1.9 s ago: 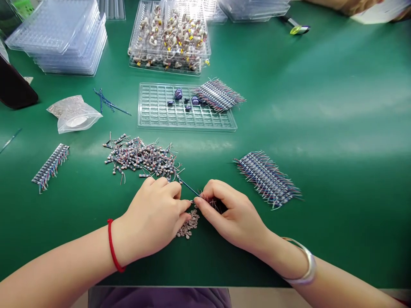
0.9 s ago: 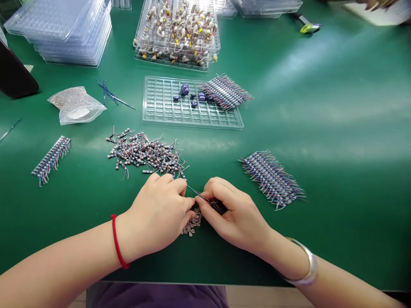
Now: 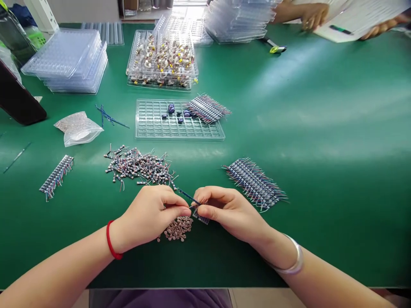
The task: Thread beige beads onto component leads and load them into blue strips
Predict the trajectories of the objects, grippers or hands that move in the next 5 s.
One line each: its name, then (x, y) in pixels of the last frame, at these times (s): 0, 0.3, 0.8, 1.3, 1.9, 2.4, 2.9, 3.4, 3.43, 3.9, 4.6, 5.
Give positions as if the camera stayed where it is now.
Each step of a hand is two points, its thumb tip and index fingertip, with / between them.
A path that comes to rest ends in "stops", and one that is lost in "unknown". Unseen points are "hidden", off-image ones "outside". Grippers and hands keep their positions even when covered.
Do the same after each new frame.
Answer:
left hand: (186, 210)/(192, 215) (174, 194)/(171, 195) (185, 210)/(178, 203) (154, 175)/(160, 174) (153, 174)/(163, 170) (154, 175)/(164, 170) (155, 175)/(164, 170) (162, 185)/(168, 176) (166, 189)/(168, 178) (190, 216)/(196, 221) (185, 199)/(185, 201) (175, 177)/(172, 180)
right hand: (196, 211)/(199, 210) (196, 204)/(200, 205) (202, 207)/(208, 214) (197, 206)/(202, 214) (195, 205)/(204, 215) (194, 206)/(202, 216) (195, 208)/(205, 220) (194, 207)/(203, 218) (194, 206)/(202, 217) (197, 219)/(201, 219) (196, 213)/(201, 220) (196, 211)/(204, 221)

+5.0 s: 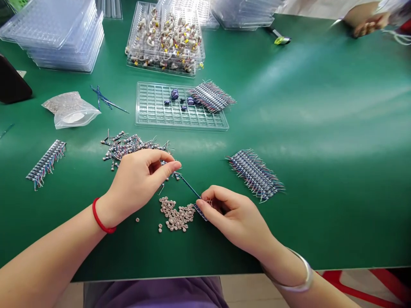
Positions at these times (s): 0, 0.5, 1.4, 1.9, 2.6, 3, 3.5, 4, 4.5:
blue strip partly loaded with wired components: (198, 196) (198, 196) (193, 200) (194, 200) (206, 197) (208, 188) (197, 208) (207, 189) (203, 188)
left hand: (180, 164)/(175, 168) (177, 164)/(176, 168) (179, 164)/(178, 170) (178, 168)/(175, 178) (197, 211)/(197, 218) (177, 181)/(169, 187) (170, 180)/(165, 184) (175, 209)/(170, 212) (180, 209)/(174, 215)
right hand: (197, 200)/(205, 211) (197, 200)/(206, 212) (196, 202)/(203, 215) (196, 204)/(206, 217) (210, 207)/(207, 208) (205, 194)/(204, 193) (201, 211)/(207, 221) (208, 195)/(212, 202) (205, 193)/(207, 200)

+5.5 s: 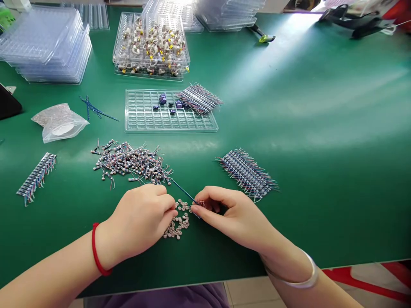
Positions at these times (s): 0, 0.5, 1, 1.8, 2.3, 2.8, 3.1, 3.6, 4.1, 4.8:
blue strip partly loaded with wired components: (193, 199) (192, 197) (192, 196) (192, 197) (192, 197) (189, 199) (188, 201) (188, 205) (188, 201) (186, 191)
left hand: (172, 209)/(169, 216) (172, 209)/(169, 216) (173, 210)/(169, 217) (173, 208)/(169, 217) (174, 209)/(170, 217) (174, 210)/(170, 218) (176, 209)/(169, 217) (173, 205)/(170, 213) (185, 213)/(184, 217) (179, 200)/(184, 195)
right hand: (194, 206)/(198, 213) (190, 202)/(196, 210) (189, 202)/(196, 210) (189, 202)/(197, 211) (189, 201)/(196, 210) (191, 202)/(193, 210) (193, 203)/(190, 211) (191, 203)/(187, 214) (187, 215)/(191, 210) (186, 197)/(185, 195)

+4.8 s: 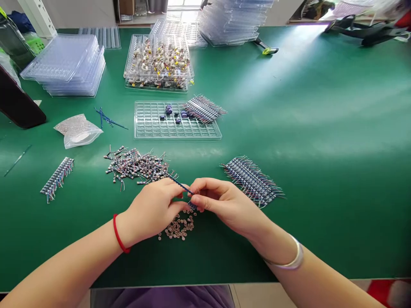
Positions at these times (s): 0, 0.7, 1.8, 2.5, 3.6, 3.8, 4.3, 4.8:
blue strip partly loaded with wired components: (191, 193) (203, 176) (191, 195) (190, 193) (191, 194) (191, 193) (191, 194) (190, 198)
left hand: (185, 202)/(190, 197) (183, 195)/(181, 195) (185, 211)/(182, 208) stops
right hand: (191, 198)/(191, 197) (199, 185)/(199, 180) (193, 198)/(198, 205) (191, 197)/(197, 203) (192, 197)/(197, 204) (192, 196)/(197, 204) (192, 197)/(197, 204) (195, 200)/(197, 209)

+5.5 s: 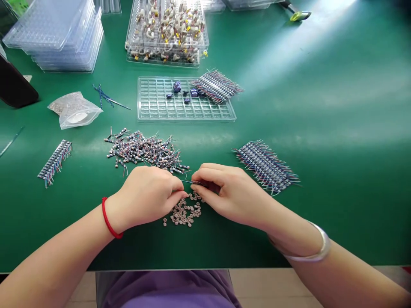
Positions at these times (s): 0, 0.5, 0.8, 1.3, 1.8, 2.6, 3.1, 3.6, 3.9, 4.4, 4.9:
blue strip partly loaded with wired components: (193, 183) (202, 177) (201, 180) (204, 185) (200, 174) (203, 179) (203, 181) (206, 182) (203, 184) (203, 180) (205, 181)
left hand: (184, 194)/(175, 198) (194, 198)/(194, 200) (194, 197)/(193, 199) (185, 188)/(187, 189) (187, 182)/(185, 183) (198, 215)/(188, 196) (201, 215)/(190, 197) (200, 214)/(192, 195) (201, 213)/(192, 193) stops
right hand: (195, 184)/(198, 193) (200, 184)/(206, 190) (198, 187)/(202, 192) (207, 194)/(200, 189) (200, 180)/(200, 181) (204, 184)/(212, 193) (202, 185)/(212, 194) (206, 186)/(215, 194) (204, 188)/(213, 197) (204, 185)/(211, 193) (204, 185)/(212, 193)

